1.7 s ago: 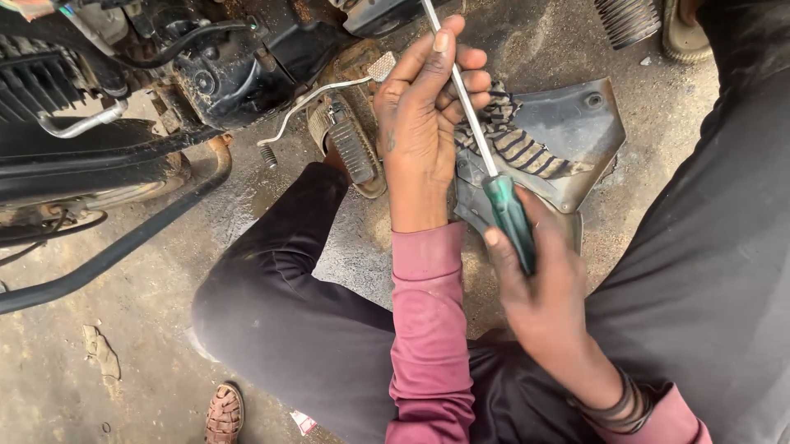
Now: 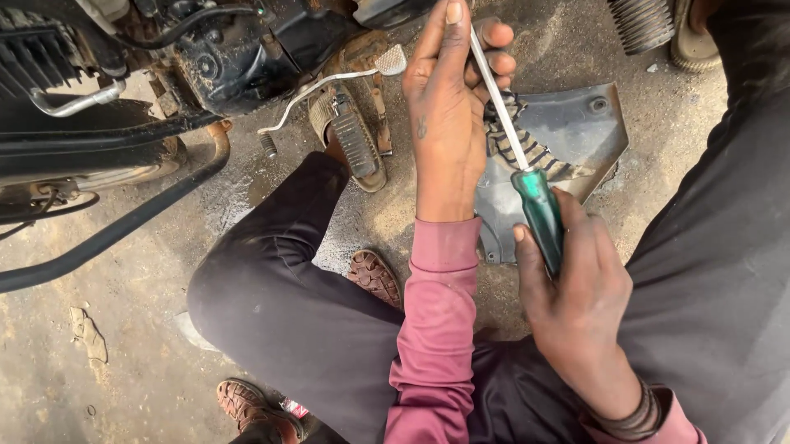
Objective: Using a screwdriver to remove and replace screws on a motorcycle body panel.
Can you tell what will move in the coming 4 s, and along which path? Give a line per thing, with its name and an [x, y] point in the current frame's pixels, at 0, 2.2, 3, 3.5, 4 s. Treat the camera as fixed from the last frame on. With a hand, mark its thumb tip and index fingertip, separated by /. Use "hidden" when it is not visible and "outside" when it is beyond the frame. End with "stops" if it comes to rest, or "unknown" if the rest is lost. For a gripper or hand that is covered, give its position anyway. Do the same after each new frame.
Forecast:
long green-handled screwdriver: [506, 123] [528, 137] [478, 132] [501, 120] [488, 117]
left hand: [455, 22]/outside [495, 75]/[516, 60] [462, 63]/[459, 47] [498, 110]/[493, 45] outside
right hand: [524, 232]/[562, 199] [606, 190]/[542, 198] [525, 282]/[563, 250] [597, 243]/[574, 226] [525, 247]/[523, 231]

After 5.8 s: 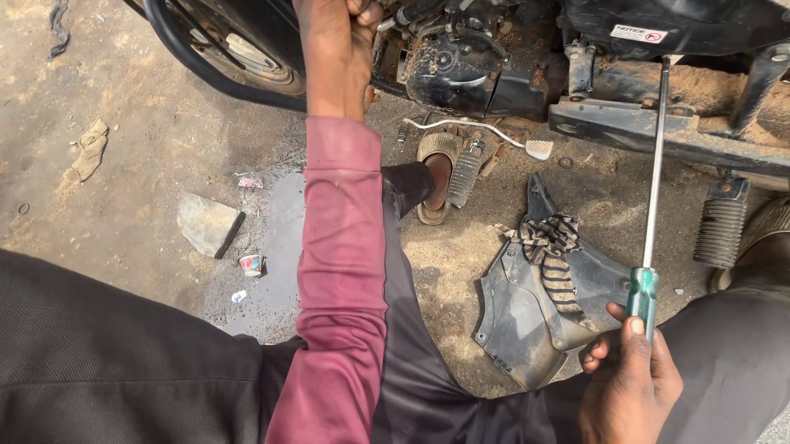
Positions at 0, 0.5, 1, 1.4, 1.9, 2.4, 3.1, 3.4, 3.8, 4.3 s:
long green-handled screwdriver: [652, 216] [644, 219] [643, 218] [640, 214] [648, 214] [645, 217] [644, 231] [670, 244] [639, 232] [633, 227]
left hand: outside [525, 48]/[516, 79] [641, 217]/[652, 215] [650, 207]/[665, 212] [668, 214]/[664, 221] [660, 205]/[636, 223] [649, 233]/[656, 231] [680, 236]/[665, 243] [648, 227]/[641, 231] [655, 237]/[639, 239]
right hand: [637, 321]/[618, 310] [645, 317]/[604, 306] [657, 314]/[590, 298] [622, 299]/[589, 288] [651, 310]/[624, 298] [662, 344]/[613, 316] [660, 325]/[593, 310] [660, 332]/[653, 318] [657, 329]/[617, 312] [601, 309]/[648, 301]

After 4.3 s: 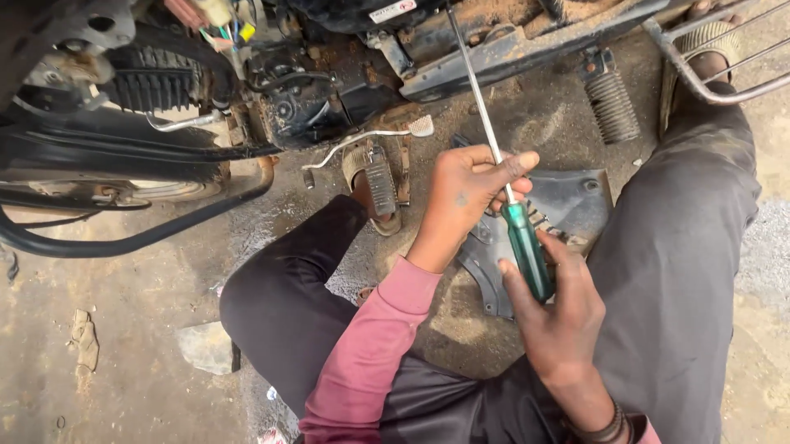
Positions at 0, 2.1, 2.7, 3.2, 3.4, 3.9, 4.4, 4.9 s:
long green-handled screwdriver: [501, 166] [499, 161] [482, 156] [467, 173] [470, 175] [468, 187] [463, 186] [449, 190]
left hand: [528, 162]/[525, 168] [490, 125]/[501, 129] [476, 110]/[489, 113] [447, 89]/[474, 103] [448, 85]/[474, 107] [452, 238]/[476, 253] [471, 210]/[490, 217] [447, 234]/[496, 238]
right hand: [511, 263]/[548, 230] [545, 221]/[494, 234] [505, 227]/[472, 224] [488, 221]/[474, 215] [491, 221]/[469, 235] [486, 230]/[457, 254] [493, 243]/[466, 260] [479, 251]/[467, 250]

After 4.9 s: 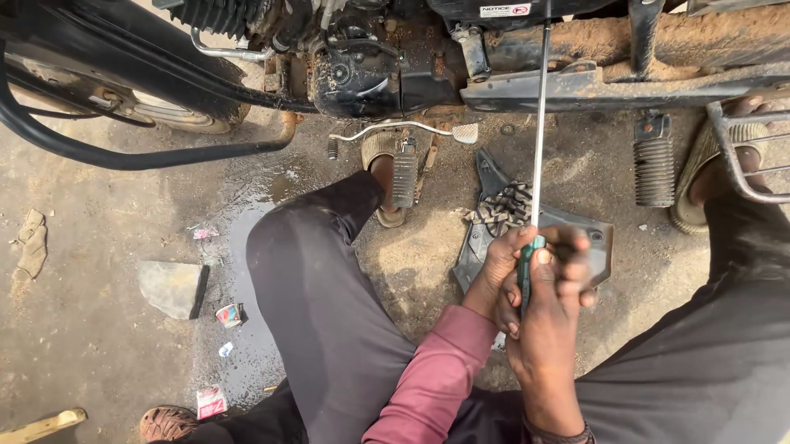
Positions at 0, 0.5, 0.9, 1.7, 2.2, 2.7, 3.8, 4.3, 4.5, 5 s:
long green-handled screwdriver: [537, 185] [543, 184] [540, 196] [538, 187] [546, 186] [516, 191] [485, 172] [481, 173] [478, 174] [488, 181]
left hand: [527, 228]/[579, 245] [559, 214]/[577, 234] [535, 249]/[583, 250] [555, 203]/[572, 237] [585, 238]/[581, 259] [527, 114]/[518, 95] [473, 48]/[478, 56] [469, 69]/[482, 67] [471, 63]/[479, 66] [497, 119]/[507, 120]
right hand: [544, 254]/[530, 250] [560, 248]/[534, 263] [558, 250]/[525, 275] [548, 259]/[524, 274] [563, 265]/[545, 284] [511, 271]/[492, 274] [481, 248]/[504, 228] [490, 250]/[470, 243] [483, 251]/[465, 244] [507, 223]/[459, 239]

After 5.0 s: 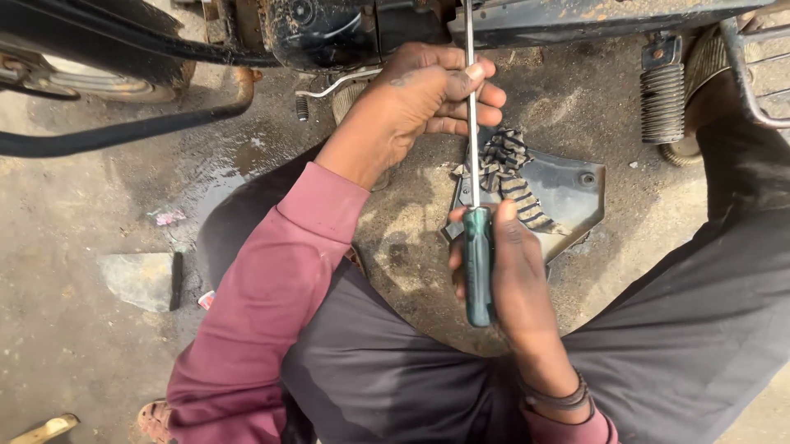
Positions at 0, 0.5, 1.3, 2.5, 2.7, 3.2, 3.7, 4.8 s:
long green-handled screwdriver: [474, 154] [469, 141] [474, 141] [469, 135] [485, 121] [501, 131] [494, 131] [493, 131]
left hand: [482, 71]/[493, 71] [456, 54]/[479, 50] [473, 77]/[477, 75] [474, 71]/[478, 76] [496, 63]/[498, 72] [504, 65]/[506, 74] [504, 80]/[507, 75] [488, 54]/[496, 60]
right hand: [503, 208]/[444, 229] [473, 244]/[450, 227] [497, 235]/[460, 221] [500, 234]/[449, 233] [470, 253]/[475, 215] [528, 231]/[484, 218] [515, 225]/[483, 219] [494, 240]/[488, 211]

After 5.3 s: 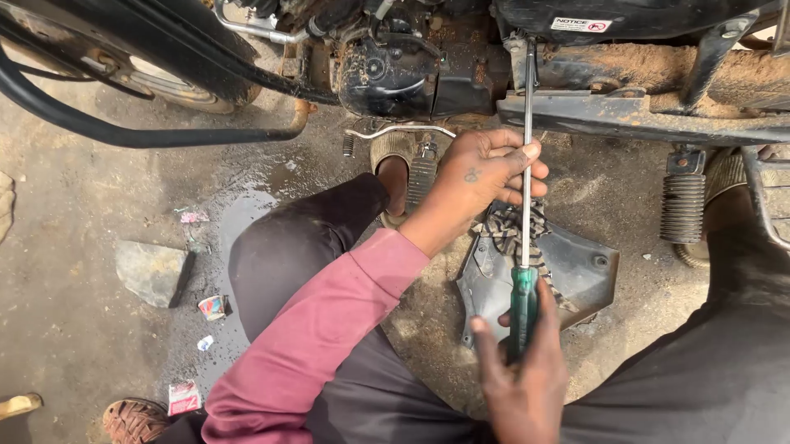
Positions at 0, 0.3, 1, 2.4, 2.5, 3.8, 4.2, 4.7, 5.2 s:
long green-handled screwdriver: [527, 210] [522, 198] [525, 215] [559, 242] [558, 237] [535, 215] [513, 201] [504, 212] [503, 206]
left hand: [535, 142]/[540, 149] [532, 136]/[538, 140] [533, 150]/[534, 151] [565, 184]/[566, 182] [566, 184]/[567, 178] [529, 110]/[529, 126] [532, 75]/[545, 88] [532, 68]/[545, 66] [518, 63]/[528, 49]
right hand: [544, 286]/[487, 284] [529, 299]/[486, 293] [527, 305]/[513, 296] [576, 349]/[537, 318] [557, 345]/[538, 307] [514, 306]/[543, 283] [505, 289]/[476, 279] [506, 272]/[456, 270] [509, 276]/[468, 256]

